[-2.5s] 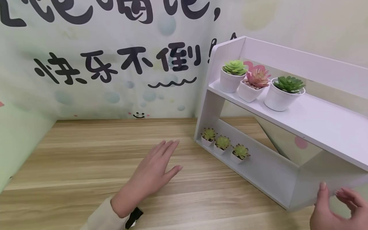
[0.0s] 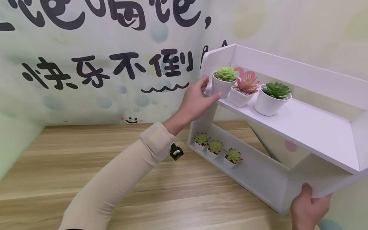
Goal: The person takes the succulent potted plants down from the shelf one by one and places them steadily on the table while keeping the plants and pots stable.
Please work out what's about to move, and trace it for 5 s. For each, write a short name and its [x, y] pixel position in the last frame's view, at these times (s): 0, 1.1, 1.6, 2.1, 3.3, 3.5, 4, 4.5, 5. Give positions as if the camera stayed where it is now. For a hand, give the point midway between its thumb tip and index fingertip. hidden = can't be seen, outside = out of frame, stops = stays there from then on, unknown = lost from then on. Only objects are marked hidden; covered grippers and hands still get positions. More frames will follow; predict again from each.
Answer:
light green succulent in round white pot: [224, 82] [224, 81] [220, 80] [213, 90] [180, 121] [172, 128] [157, 136] [142, 141] [138, 144]
left hand: [214, 84] [223, 82] [219, 81] [212, 91] [181, 123] [174, 129] [159, 137] [144, 143] [138, 144]

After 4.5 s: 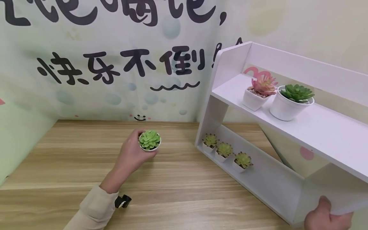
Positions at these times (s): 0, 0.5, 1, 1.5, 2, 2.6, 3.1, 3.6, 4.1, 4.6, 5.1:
light green succulent in round white pot: [149, 141] [146, 143] [142, 144] [142, 143] [143, 143] [144, 146] stops
left hand: [151, 142] [146, 143] [142, 144] [142, 144] [143, 144] [143, 138] [158, 129] [190, 121] [223, 110] [244, 99] [256, 95]

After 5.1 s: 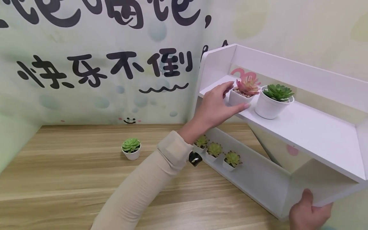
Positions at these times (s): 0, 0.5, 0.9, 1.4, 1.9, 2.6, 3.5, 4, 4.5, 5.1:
pink succulent in square white pot: [243, 94] [243, 93] [240, 92] [236, 93] [226, 98] [207, 114] [190, 135] [180, 139] [170, 143] [161, 143]
left hand: [241, 95] [243, 94] [240, 93] [237, 95] [228, 99] [209, 113] [192, 135] [181, 139] [172, 143] [163, 144]

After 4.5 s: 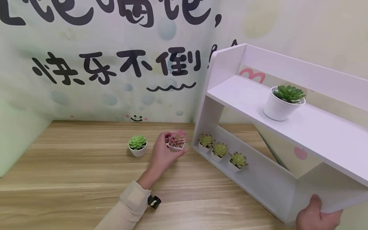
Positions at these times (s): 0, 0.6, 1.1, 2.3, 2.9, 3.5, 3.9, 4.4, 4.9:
pink succulent in square white pot: [177, 142] [167, 142] [165, 143] [157, 142] stops
left hand: [178, 142] [169, 142] [166, 143] [158, 143] [157, 143] [157, 137] [160, 131] [177, 123] [199, 114]

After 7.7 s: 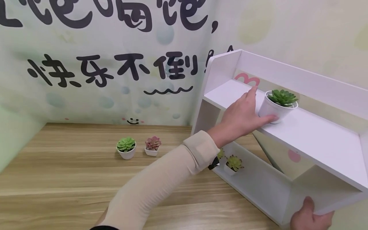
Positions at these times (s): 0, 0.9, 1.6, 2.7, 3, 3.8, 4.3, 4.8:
dark green succulent in round white pot: [278, 106] [279, 106] [276, 106] [251, 117] [234, 120] [213, 128] [202, 130] [195, 135]
left hand: [266, 102] [272, 110] [270, 109] [247, 123] [232, 124] [210, 131] [201, 133] [194, 136]

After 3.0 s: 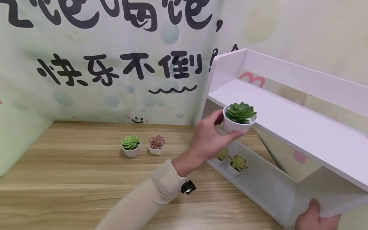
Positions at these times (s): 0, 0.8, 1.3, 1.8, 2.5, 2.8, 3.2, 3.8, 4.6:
dark green succulent in round white pot: [239, 119] [217, 127] [206, 129] [199, 134] [192, 139] [191, 140] [187, 141] [186, 143] [184, 144]
left hand: [236, 123] [214, 129] [205, 132] [198, 135] [193, 140] [190, 141] [188, 144] [186, 146] [183, 147]

